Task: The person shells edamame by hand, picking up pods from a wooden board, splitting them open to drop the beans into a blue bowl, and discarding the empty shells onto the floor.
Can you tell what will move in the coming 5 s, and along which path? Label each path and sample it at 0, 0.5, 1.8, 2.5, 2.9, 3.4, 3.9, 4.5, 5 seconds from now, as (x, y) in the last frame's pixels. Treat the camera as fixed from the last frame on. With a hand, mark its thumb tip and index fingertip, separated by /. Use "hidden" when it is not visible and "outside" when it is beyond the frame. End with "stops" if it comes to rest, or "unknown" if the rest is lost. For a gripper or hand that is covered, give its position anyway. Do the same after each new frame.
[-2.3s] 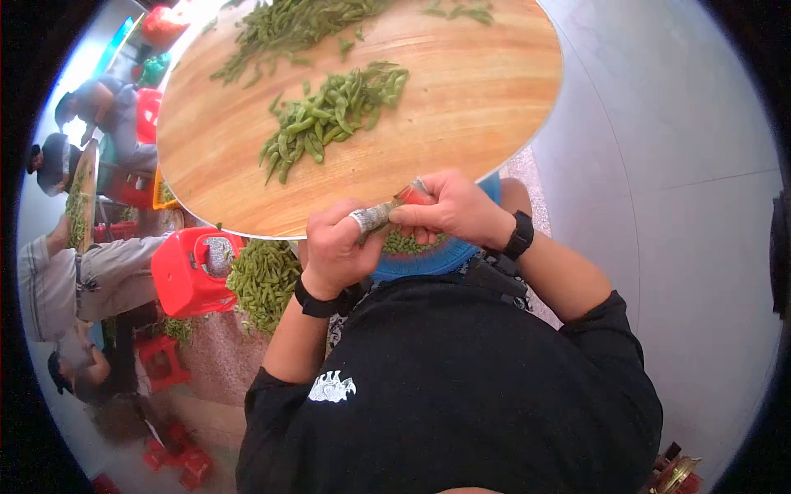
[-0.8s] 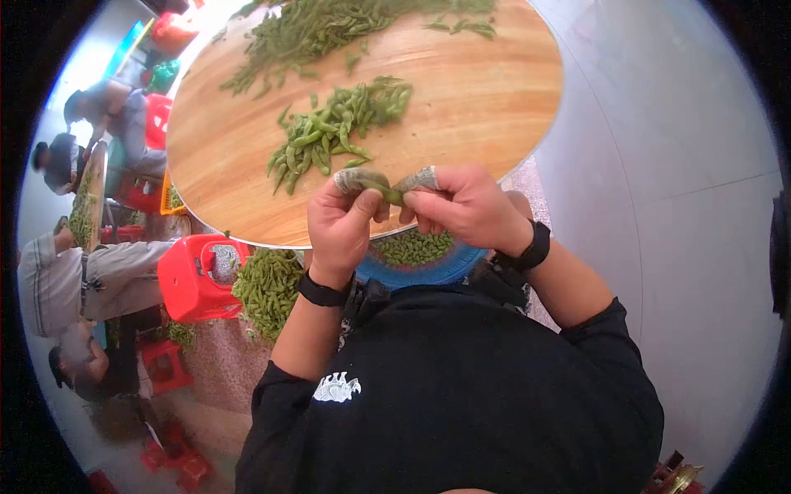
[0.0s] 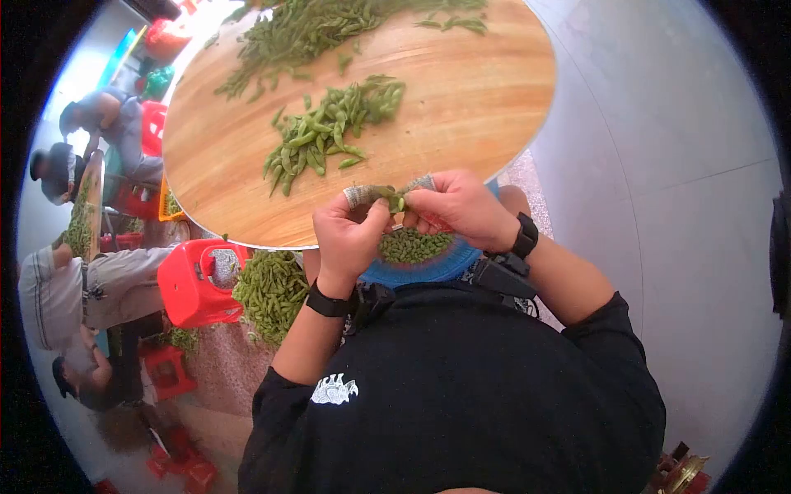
small red and white shelling tool: (423, 194) (424, 197) (421, 191) (423, 187) (422, 205) (427, 158) (431, 159) stops
green edamame pod: (393, 201) (392, 198) (398, 207) (387, 199) (385, 226) hidden hidden hidden hidden
left hand: (385, 200)/(387, 192) (371, 194)/(375, 189) (386, 202)/(386, 198) (376, 199)/(375, 192) (364, 225)/(367, 217) (319, 317)/(290, 232) (327, 293)/(392, 196) (419, 230)/(410, 218) (416, 237)/(405, 241)
right hand: (408, 196)/(417, 216) (415, 201)/(418, 200) (414, 197)/(424, 203) (402, 203)/(407, 188) (402, 225)/(406, 215) (423, 171)/(422, 146) (336, 229)/(316, 234) (503, 265)/(507, 263) (542, 256)/(542, 258)

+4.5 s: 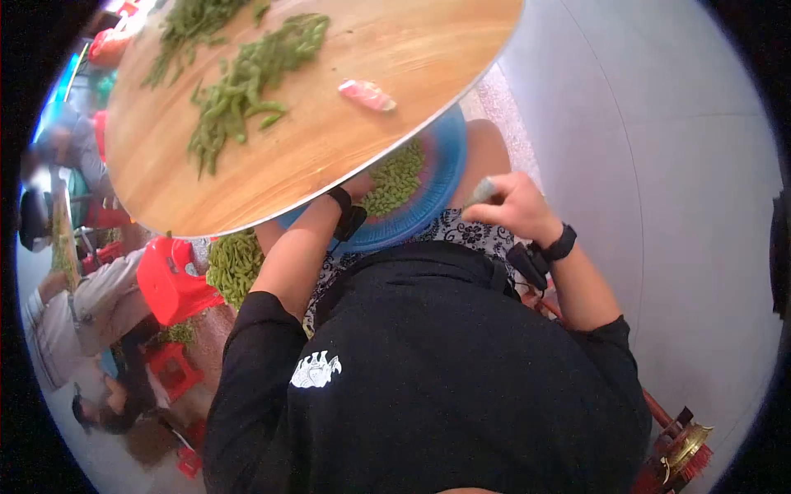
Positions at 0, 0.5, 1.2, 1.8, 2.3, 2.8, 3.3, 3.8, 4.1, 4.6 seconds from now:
small red and white shelling tool: (367, 95) (367, 95) (367, 95) (367, 95) (357, 81) (331, 120) (323, 136) (334, 136) (352, 138) (343, 143)
green edamame pod: hidden hidden hidden (225, 115) (250, 104) (270, 127) (240, 139) (259, 149) (298, 150) (237, 176)
left hand: (377, 177)/(365, 165) (373, 186)/(362, 193) (243, 329)/(204, 250) (333, 254)/(330, 180) (268, 124)/(252, 122) (283, 132)/(291, 119) (256, 146)/(260, 130) (279, 157)/(276, 144) (310, 158)/(304, 148) (245, 164)/(254, 147)
right hand: (468, 216)/(473, 212) (522, 198)/(522, 199) (428, 312)/(382, 279) (362, 190)/(359, 172) (356, 88)/(363, 81) (312, 125)/(307, 118) (301, 143)/(308, 144) (310, 147)/(316, 155) (333, 145)/(332, 153) (320, 149)/(334, 140)

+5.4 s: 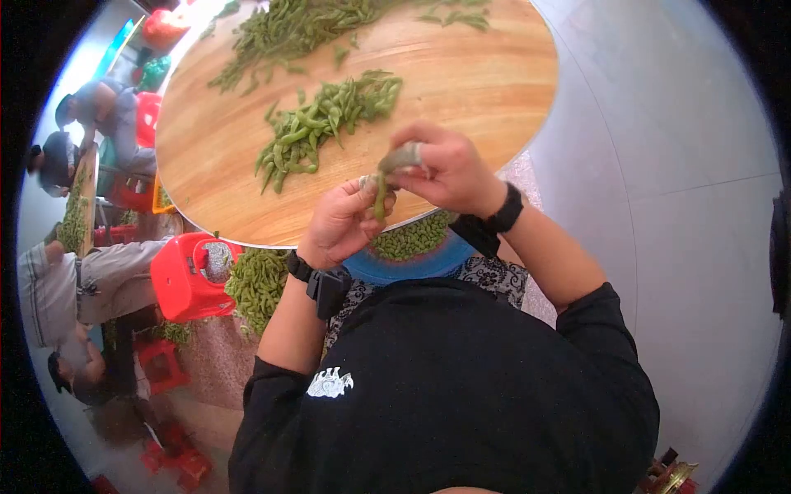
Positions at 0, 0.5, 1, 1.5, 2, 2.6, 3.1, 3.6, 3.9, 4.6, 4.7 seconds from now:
small red and white shelling tool: (414, 170) (432, 207) (435, 205) (445, 200) (429, 200) (431, 196) (429, 200) (432, 194) (425, 189) (419, 232) (420, 229)
green edamame pod: (379, 195) (383, 185) (379, 187) (394, 185) (387, 189) (398, 198) (377, 182) (385, 191) (394, 199) (386, 214) (391, 217)
left hand: (369, 179)/(391, 182) (369, 178)/(376, 177) (374, 187)/(378, 182) (387, 186)/(392, 177) (369, 179)/(374, 176) (374, 187)/(375, 179) (397, 181)/(392, 177) (396, 196)/(394, 177) (392, 201)/(392, 174) (387, 215)/(390, 215) (393, 218)/(395, 218)
right hand: (398, 176)/(395, 167) (415, 208)/(411, 198) (419, 204)/(414, 200) (429, 197)/(440, 201) (419, 200)/(408, 185) (415, 203)/(426, 209) (412, 199)/(427, 201) (417, 192)/(423, 191) (413, 196)/(417, 209) (408, 226)/(399, 209) (405, 218)/(397, 202)

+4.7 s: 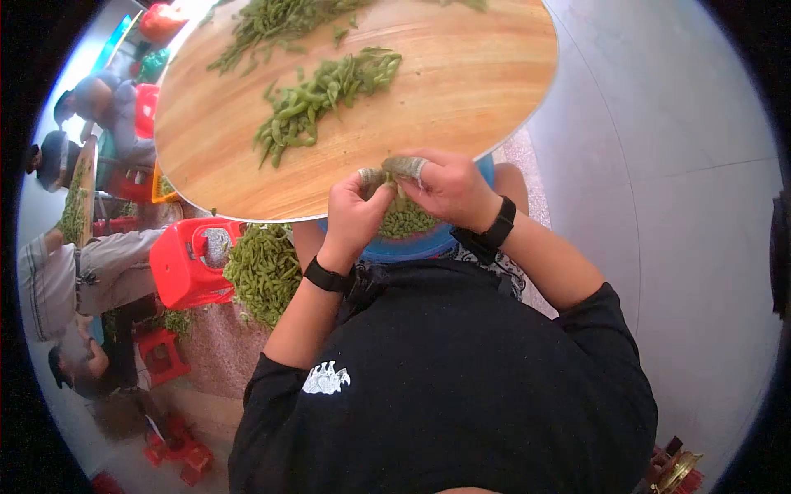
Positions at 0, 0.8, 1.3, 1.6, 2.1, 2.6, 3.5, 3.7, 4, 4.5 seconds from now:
small red and white shelling tool: (418, 188) (429, 175) (423, 196) (422, 188) (423, 219) (419, 262) (428, 185) (431, 199) (430, 203) (434, 210)
green edamame pod: (388, 180) (403, 172) (395, 163) (395, 162) (262, 222) hidden hidden hidden hidden hidden
green edamame pod: hidden hidden hidden hidden hidden hidden (384, 187) (387, 192) (390, 199) (390, 206)
left hand: (390, 183)/(393, 184) (408, 180)/(404, 178) (398, 168)/(396, 164) (399, 168)/(400, 164) (265, 227)/(265, 219) (307, 161)/(296, 150) (369, 186)/(372, 176) (372, 192)/(376, 185) (377, 196)/(380, 192) (382, 206)/(382, 196)
right hand: (403, 181)/(394, 164) (419, 170)/(418, 154) (412, 199)/(420, 186) (406, 193)/(414, 175) (424, 228)/(427, 221) (422, 275)/(425, 266) (405, 195)/(418, 202) (416, 203)/(415, 202) (416, 205)/(422, 202) (417, 218)/(419, 224)

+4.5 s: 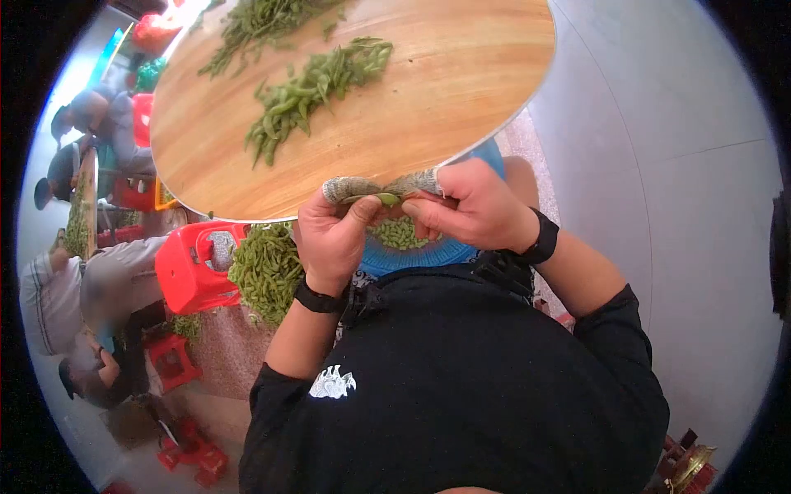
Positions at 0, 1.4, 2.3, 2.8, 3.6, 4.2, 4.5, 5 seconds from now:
small red and white shelling tool: (429, 199) (417, 203) (403, 179) (393, 170) (411, 177) (409, 164) (402, 191) (406, 214)
green edamame pod: (382, 198) (388, 217) hidden hidden hidden hidden hidden hidden
green edamame pod: hidden hidden (269, 149) (338, 179) (361, 194) (378, 184) (353, 206) hidden
left hand: (373, 198)/(373, 188) (383, 225)/(380, 210) (272, 159)/(278, 153) (333, 182)/(336, 167) (348, 188)/(345, 174) (371, 186)/(370, 171) (343, 209)/(347, 195) (269, 159)/(253, 157)
right hand: (411, 208)/(414, 215) (403, 225)/(400, 219) (385, 195)/(384, 174) (366, 183)/(371, 189) (391, 192)/(396, 205) (385, 178)/(393, 183) (385, 210)/(393, 199) (396, 229)/(418, 216)

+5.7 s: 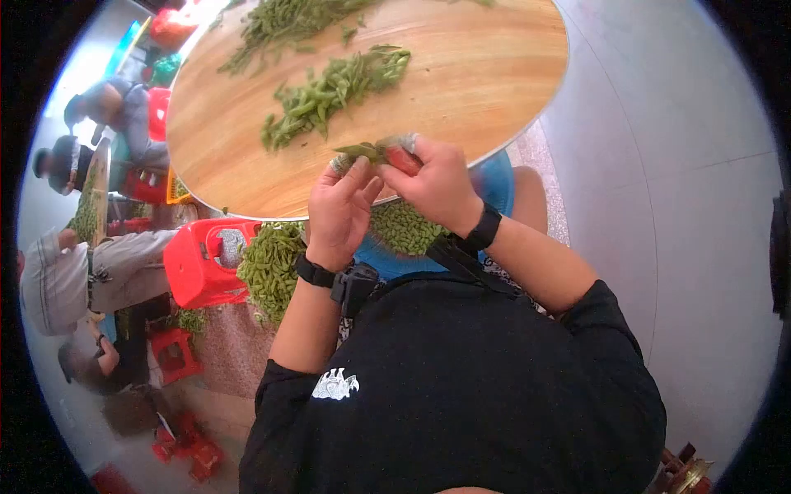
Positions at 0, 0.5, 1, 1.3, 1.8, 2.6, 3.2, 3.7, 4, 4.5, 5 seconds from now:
small red and white shelling tool: (402, 159) (422, 182) (421, 193) (426, 192) (426, 195) (423, 183) (416, 160) (433, 166) (438, 184) stops
green edamame pod: (361, 152) (365, 169) (363, 177) (373, 187) (374, 175) (385, 185) (392, 158) (372, 166) (375, 173) (380, 193) (378, 175)
left hand: (357, 157)/(362, 147) (362, 166)/(372, 159) (374, 178)/(375, 169) (377, 187)/(379, 178) (394, 181)/(392, 170) (387, 193)/(390, 174) (377, 157)/(390, 157) (359, 160)/(373, 154) (361, 170)/(371, 160) (380, 194)/(382, 180) (402, 180)/(394, 165)
right hand: (382, 168)/(391, 151) (403, 182)/(425, 188) (406, 197)/(424, 194) (411, 196)/(431, 202) (408, 192)/(430, 197) (409, 194)/(414, 202) (407, 164)/(428, 163) (404, 174)/(413, 169) (420, 189)/(437, 195) (419, 201)/(428, 205) (423, 185)/(428, 187)

